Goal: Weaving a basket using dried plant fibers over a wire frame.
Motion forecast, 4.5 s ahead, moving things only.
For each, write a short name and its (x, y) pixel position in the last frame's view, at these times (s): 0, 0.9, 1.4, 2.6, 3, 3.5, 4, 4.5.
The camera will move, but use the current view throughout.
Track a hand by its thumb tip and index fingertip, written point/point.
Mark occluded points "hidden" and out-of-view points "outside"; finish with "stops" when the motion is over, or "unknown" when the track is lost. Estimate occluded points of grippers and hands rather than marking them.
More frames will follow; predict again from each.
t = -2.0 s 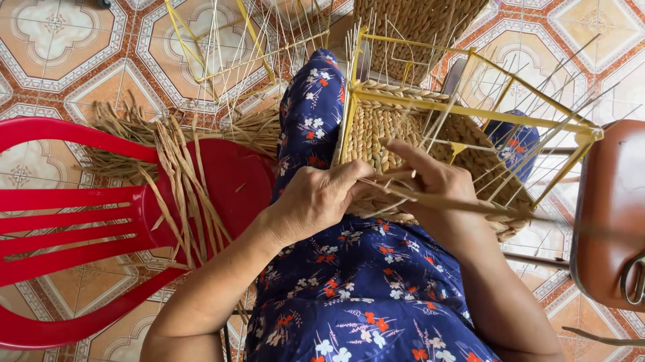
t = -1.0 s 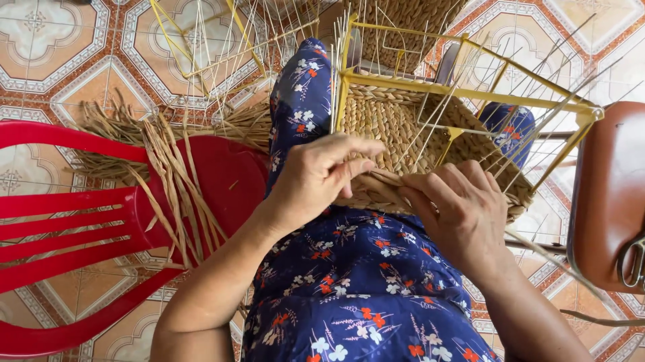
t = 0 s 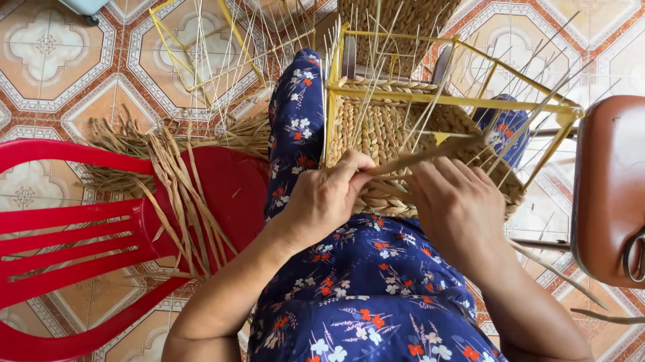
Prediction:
left hand: (371, 174)/(367, 167) (381, 162)/(384, 165) (390, 184)/(392, 170) (401, 180)/(411, 175) (412, 171)/(411, 147) (414, 169)/(402, 152) (413, 176)/(404, 173) (417, 178)/(416, 172)
right hand: (406, 184)/(405, 165) (453, 193)/(462, 187) (407, 207)/(411, 188) (438, 200)/(446, 191) (449, 213)/(461, 198) (464, 202)/(471, 191) (449, 166)/(453, 150) (441, 159)/(454, 129)

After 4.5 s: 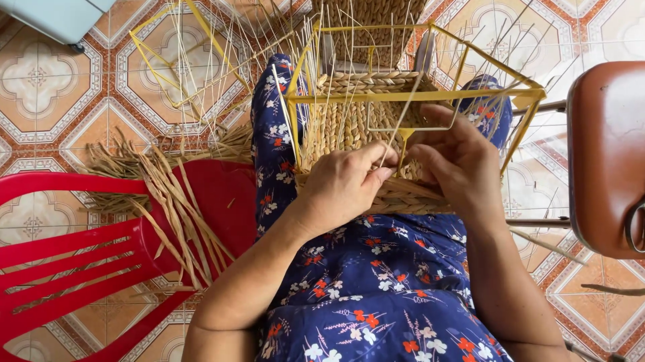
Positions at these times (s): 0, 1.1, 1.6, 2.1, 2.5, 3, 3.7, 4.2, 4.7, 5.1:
partly woven basket with yellow wire frame: (397, 129) (391, 140) (393, 137) (395, 134) (396, 132) (409, 128) (409, 128) (413, 130) (409, 131) (408, 132)
long dried fiber strand: hidden hidden hidden (174, 212) (267, 168) (518, 252) (547, 233) (516, 205) (524, 209) (521, 207)
left hand: (393, 170)/(391, 164) (356, 218)/(347, 175) (202, 210)/(184, 218) (184, 219)/(190, 216) (231, 228)/(249, 234) (364, 258)/(371, 249) (397, 167)/(390, 168) (403, 167)/(394, 177) (391, 163)/(381, 175) (396, 172)/(391, 179)
right hand: (416, 147)/(426, 115) (471, 194)/(477, 195) unknown

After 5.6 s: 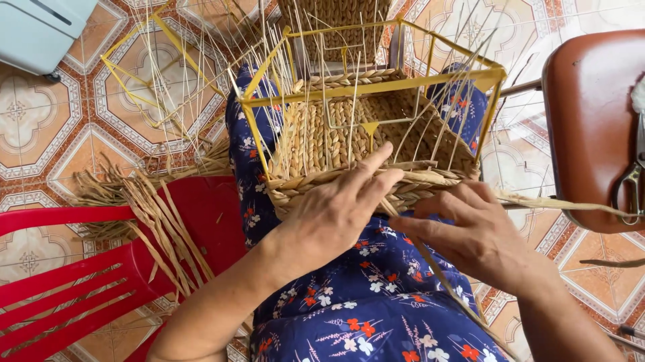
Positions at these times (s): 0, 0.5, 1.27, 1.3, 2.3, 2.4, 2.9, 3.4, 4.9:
long dried fiber strand: (509, 199) (532, 243) (458, 241) (453, 238) (525, 146) (532, 151) (456, 226) (424, 201) (464, 227)
left hand: (368, 194)/(389, 168) (378, 180)/(378, 171) (396, 168)/(402, 163) (397, 167)/(402, 162) (406, 177)/(403, 165) (415, 173)/(410, 166) (421, 167)/(422, 158) (419, 176)/(414, 155) (429, 168)/(437, 159)
right hand: (417, 237)/(398, 221) (414, 165)/(412, 162) (465, 180)/(479, 167) (452, 196)/(469, 171) (464, 172)/(458, 174) (446, 196)/(442, 196) (436, 185)/(437, 170) (434, 223)/(441, 203) (486, 175)/(500, 168)

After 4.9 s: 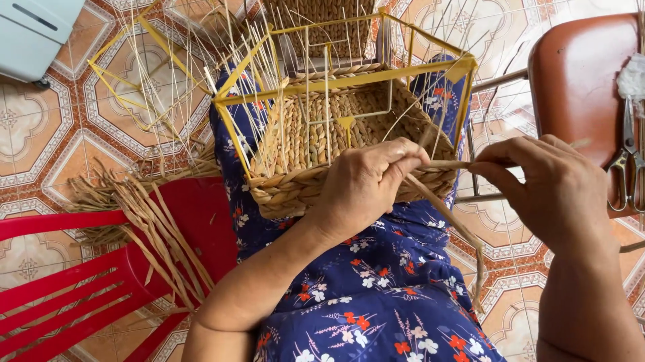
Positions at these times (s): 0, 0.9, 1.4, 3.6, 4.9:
partly woven basket with yellow wire frame: (345, 123) (380, 116) (359, 126) (373, 129) (343, 126)
long dried fiber strand: hidden hidden hidden (128, 231) (357, 191)
left hand: (417, 163)/(424, 154) (347, 252)/(356, 235) (374, 224)/(378, 183) (136, 262)/(147, 253) (352, 220)/(361, 212)
right hand: (474, 168)/(489, 160) (498, 167)/(506, 158) (473, 166)/(482, 163) (503, 183)/(495, 185) (538, 142)/(547, 127)

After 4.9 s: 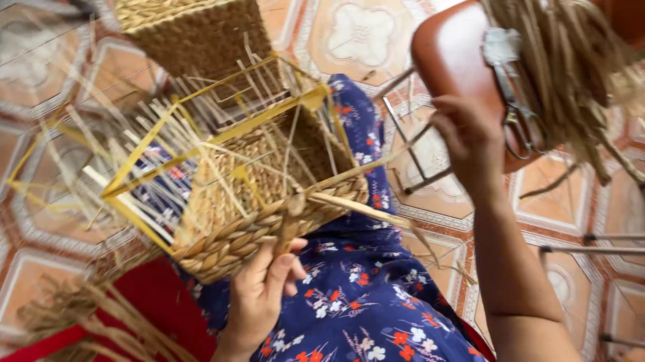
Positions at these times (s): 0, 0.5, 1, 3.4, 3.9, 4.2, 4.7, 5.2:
metal scissors: (514, 113) (513, 105) (512, 191) (511, 107) stops
long dried fiber strand: (398, 221) (398, 221) (398, 221) (393, 222) (401, 228) (412, 247) (420, 256) (428, 265)
long dried fiber strand: (289, 226) (285, 227) (299, 230) (317, 164) (434, 163) (432, 153) (445, 152) (416, 146)
left hand: (292, 256)/(302, 243) (272, 253)/(286, 241) (279, 259)/(299, 240) (321, 189)/(313, 174) (318, 204)/(315, 202) (322, 200)/(316, 197) (339, 190)/(337, 174) (327, 188)/(323, 180)
right hand: (433, 123)/(434, 108) (519, 129)/(534, 114) (490, 199)/(491, 154) (475, 191)/(465, 174) (339, 186)/(332, 170) (326, 195)/(331, 180) (379, 192)/(377, 180) (338, 172)/(337, 153)

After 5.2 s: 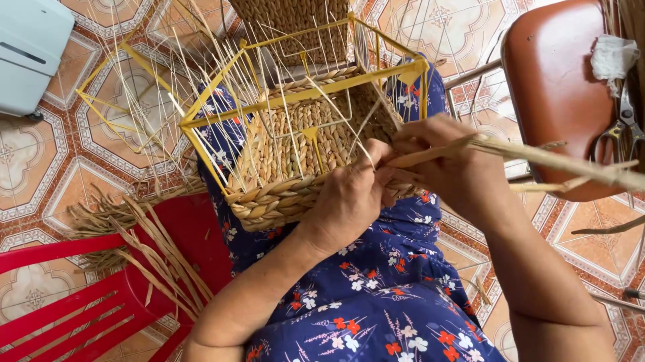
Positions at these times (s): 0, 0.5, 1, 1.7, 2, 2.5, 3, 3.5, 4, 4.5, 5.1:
long dried fiber strand: (504, 149) (453, 225) (453, 210) (538, 125) (461, 89) (388, 55) (385, 65) (418, 90) (458, 89) (567, 144) (511, 58)
left hand: (389, 170)/(388, 160) (404, 164)/(405, 159) (375, 163)/(371, 152) (426, 166)/(419, 159) (429, 179)/(413, 177) (411, 145)/(405, 140) (412, 155)/(411, 138) (374, 167)/(375, 129) (422, 173)/(436, 153) (441, 155)/(440, 131) (433, 145)/(433, 129)
right hand: (403, 156)/(407, 136) (465, 162)/(457, 135) (474, 155)/(482, 143) (469, 176)/(476, 166) (434, 150)/(435, 131) (420, 130)/(412, 96) (435, 123)/(425, 120) (453, 123)/(441, 119) (473, 115)/(470, 111) (634, 138)/(592, 145) (439, 178)/(441, 167)

